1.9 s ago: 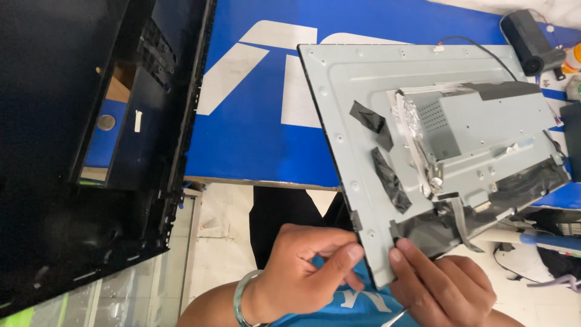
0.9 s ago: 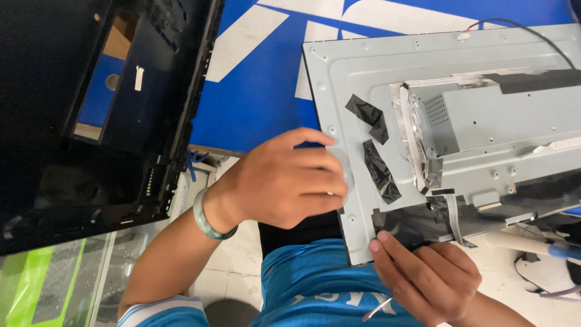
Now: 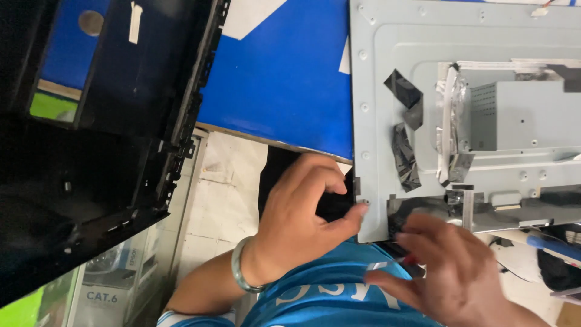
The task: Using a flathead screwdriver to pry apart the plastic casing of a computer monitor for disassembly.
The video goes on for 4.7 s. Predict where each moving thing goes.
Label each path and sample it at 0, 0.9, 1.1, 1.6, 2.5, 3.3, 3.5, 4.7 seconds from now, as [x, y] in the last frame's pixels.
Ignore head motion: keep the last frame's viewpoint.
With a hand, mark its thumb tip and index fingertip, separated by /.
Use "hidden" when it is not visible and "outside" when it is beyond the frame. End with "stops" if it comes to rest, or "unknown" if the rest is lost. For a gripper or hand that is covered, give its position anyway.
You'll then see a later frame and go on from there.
grey metal-backed monitor panel: [504, 123] [486, 118] [483, 118] [475, 120] [480, 117] [490, 130] [490, 125] [463, 73]
flathead screwdriver with clear and red handle: [409, 260] [402, 222] [397, 222] [407, 224] [341, 154] hidden hidden [412, 146]
left hand: [361, 204]/[338, 191] [362, 235]/[357, 205] [359, 232]/[357, 203] [358, 231]/[361, 204] [357, 229]/[355, 222] [353, 224]/[357, 202] [356, 224]/[362, 193] [354, 195]/[352, 165]
right hand: [365, 281]/[409, 240] [398, 253]/[405, 220] [396, 226]/[411, 231] [380, 228]/[406, 240] [362, 199]/[402, 231] [304, 200]/[344, 237] [331, 221]/[349, 226] [399, 165]/[405, 165]

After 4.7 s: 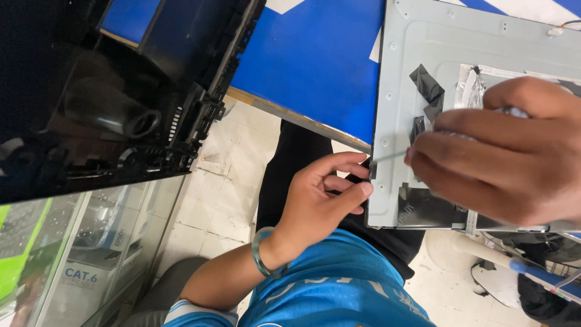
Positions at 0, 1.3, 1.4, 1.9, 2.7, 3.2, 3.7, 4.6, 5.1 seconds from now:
grey metal-backed monitor panel: [490, 77] [468, 58] [467, 58] [462, 56] [479, 56] [495, 128] [501, 124] [497, 126] [496, 126]
flathead screwdriver with clear and red handle: [436, 141] [429, 106] [428, 111] [416, 92] hidden hidden [433, 96] [388, 108] [416, 95]
left hand: [368, 187]/[368, 158] [366, 165]/[373, 141] [365, 166]/[371, 139] [364, 163]/[373, 145] [359, 171]/[357, 176] [372, 205]/[367, 168] [369, 161]/[373, 154] [376, 156]/[375, 158] [376, 156]/[376, 159]
right hand: [420, 158]/[427, 158] [448, 109]/[419, 106] [458, 114]/[420, 111] [392, 120]/[403, 102] [359, 110]/[378, 125] [389, 108]/[401, 108] [433, 93]/[441, 78] [410, 85]/[445, 106] [414, 80]/[433, 91]

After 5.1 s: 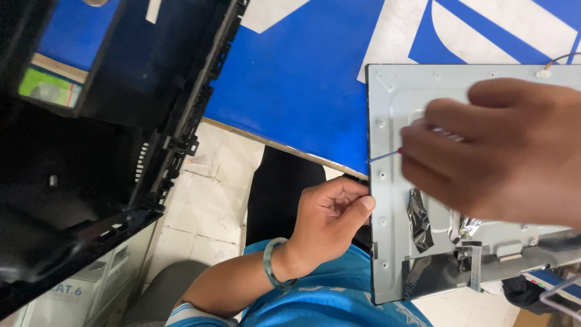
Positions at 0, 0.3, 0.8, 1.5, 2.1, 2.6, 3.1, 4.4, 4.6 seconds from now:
grey metal-backed monitor panel: [504, 180] [506, 180] [515, 185] [516, 191] [511, 185] [506, 181] [512, 193] [527, 180] [526, 180]
flathead screwdriver with clear and red handle: [418, 145] [419, 135] [422, 117] [425, 91] [414, 85] [394, 88] [322, 38] [444, 52] [437, 56]
left hand: [372, 200]/[371, 202] [372, 199]/[371, 199] [364, 197]/[362, 212] [365, 198]/[366, 197] [368, 200]/[368, 200] [369, 202]/[368, 201] [370, 201]/[370, 198] [367, 203]/[364, 206] [367, 203]/[364, 208]
right hand: [416, 129]/[437, 142] [403, 150]/[433, 165] [368, 140]/[411, 176] [465, 97]/[422, 72] [431, 67]/[434, 67] [412, 58]/[442, 81] [370, 68]/[407, 96] [467, 30]/[506, 59] [441, 41]/[486, 39]

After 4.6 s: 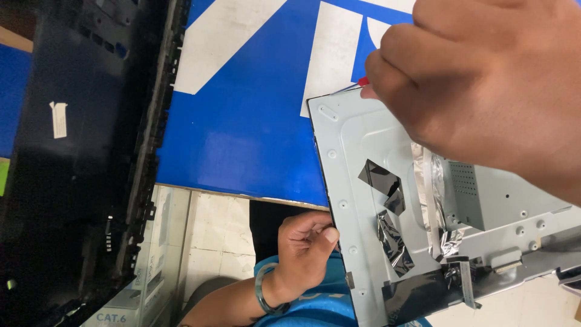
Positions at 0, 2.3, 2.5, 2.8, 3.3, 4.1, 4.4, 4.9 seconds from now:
grey metal-backed monitor panel: [497, 189] [489, 180] [487, 181] [486, 180] [487, 182] [497, 185] [502, 188] [525, 183]
flathead screwdriver with clear and red handle: [368, 81] hidden [339, 82] [342, 67] [343, 55] [339, 58] [336, 55] [324, 65]
left hand: [334, 231]/[340, 231] [338, 225]/[348, 226] [337, 226]/[348, 226] [337, 228]/[347, 231] [337, 229]/[350, 227] [328, 247]/[321, 236] [314, 134]/[317, 94] [303, 121]/[320, 96]
right hand: [369, 66]/[410, 59] outside/[409, 24] [358, 34]/[406, 38] [336, 55]/[378, 51] [323, 88]/[349, 66] [325, 103]/[350, 61] [320, 102]/[346, 56] [317, 115]/[337, 58]

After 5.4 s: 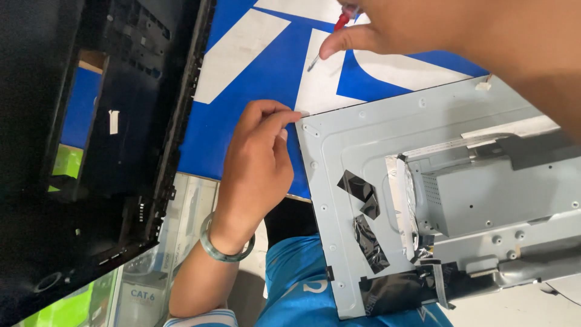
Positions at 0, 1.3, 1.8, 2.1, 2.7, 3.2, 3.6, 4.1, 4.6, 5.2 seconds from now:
grey metal-backed monitor panel: [477, 195] [519, 203] [491, 209] [468, 199] [458, 198] [425, 244] [466, 211] [458, 205] [421, 176] [403, 179]
flathead screwdriver with clear and red handle: hidden [549, 303] [509, 303] [539, 313] outside [571, 292] [535, 315] [517, 320] [549, 304] outside
left hand: [279, 132]/[298, 111] [305, 259]/[309, 239] [270, 273]/[285, 237] [303, 286]/[324, 249] [263, 266]/[261, 230] [203, 310]/[197, 275] [234, 178]/[252, 161] [261, 61]/[307, 21] outside outside

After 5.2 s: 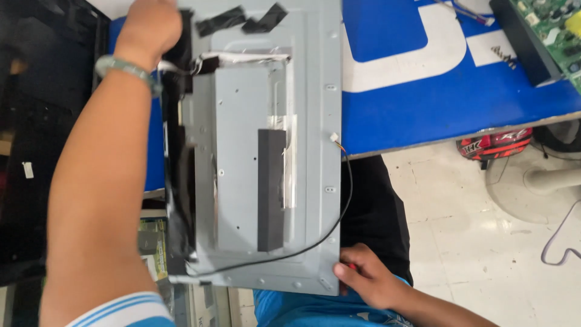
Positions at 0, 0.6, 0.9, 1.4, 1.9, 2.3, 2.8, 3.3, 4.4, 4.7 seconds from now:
grey metal-backed monitor panel: [254, 136] [284, 98] [283, 89] [262, 80] [264, 84] [261, 86] [256, 89] [256, 92] stops
flathead screwdriver with clear and red handle: [350, 268] [263, 249] [240, 236] [204, 218] [437, 163] [422, 128] [400, 113] [390, 111] [371, 155] [381, 140]
left hand: [159, 9]/[163, 28] [269, 5]/[266, 12] [311, 5]/[310, 10] [339, 37]/[340, 41] [327, 168]/[324, 151] [343, 169]/[334, 145] [348, 176]/[336, 152] [348, 175]/[337, 153] [348, 173]/[337, 154] [344, 170]/[338, 153]
right hand: [336, 268]/[341, 285] [241, 249]/[249, 263] [206, 235]/[222, 235] [191, 227]/[204, 223] [427, 177]/[430, 155] [432, 141]/[443, 118] [411, 101]/[411, 100] [391, 108]/[401, 103] [358, 175]/[379, 152] [368, 150]/[387, 136]

